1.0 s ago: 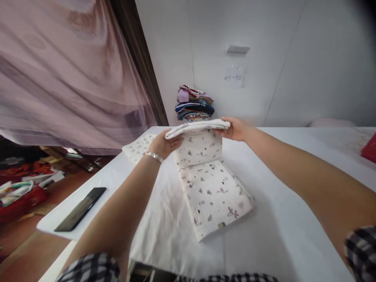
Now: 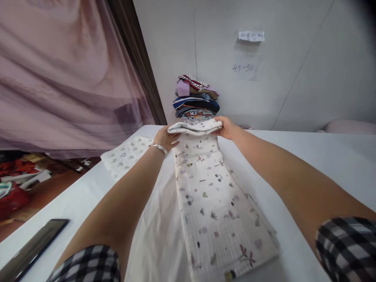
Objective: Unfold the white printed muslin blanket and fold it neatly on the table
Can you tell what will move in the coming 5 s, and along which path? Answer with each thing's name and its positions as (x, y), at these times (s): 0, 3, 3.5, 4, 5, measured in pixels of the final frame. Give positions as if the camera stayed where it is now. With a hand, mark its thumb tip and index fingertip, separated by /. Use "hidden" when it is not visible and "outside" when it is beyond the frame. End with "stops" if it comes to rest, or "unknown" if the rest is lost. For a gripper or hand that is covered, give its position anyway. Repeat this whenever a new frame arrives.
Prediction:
white printed muslin blanket: (209, 188) (271, 229) (283, 236) (275, 253) outside
left hand: (171, 124)/(175, 127) (191, 172)/(187, 166) (165, 227)/(162, 237) (173, 257)/(169, 260) outside/(162, 255)
right hand: (214, 119)/(213, 120) (367, 196)/(369, 196) unknown

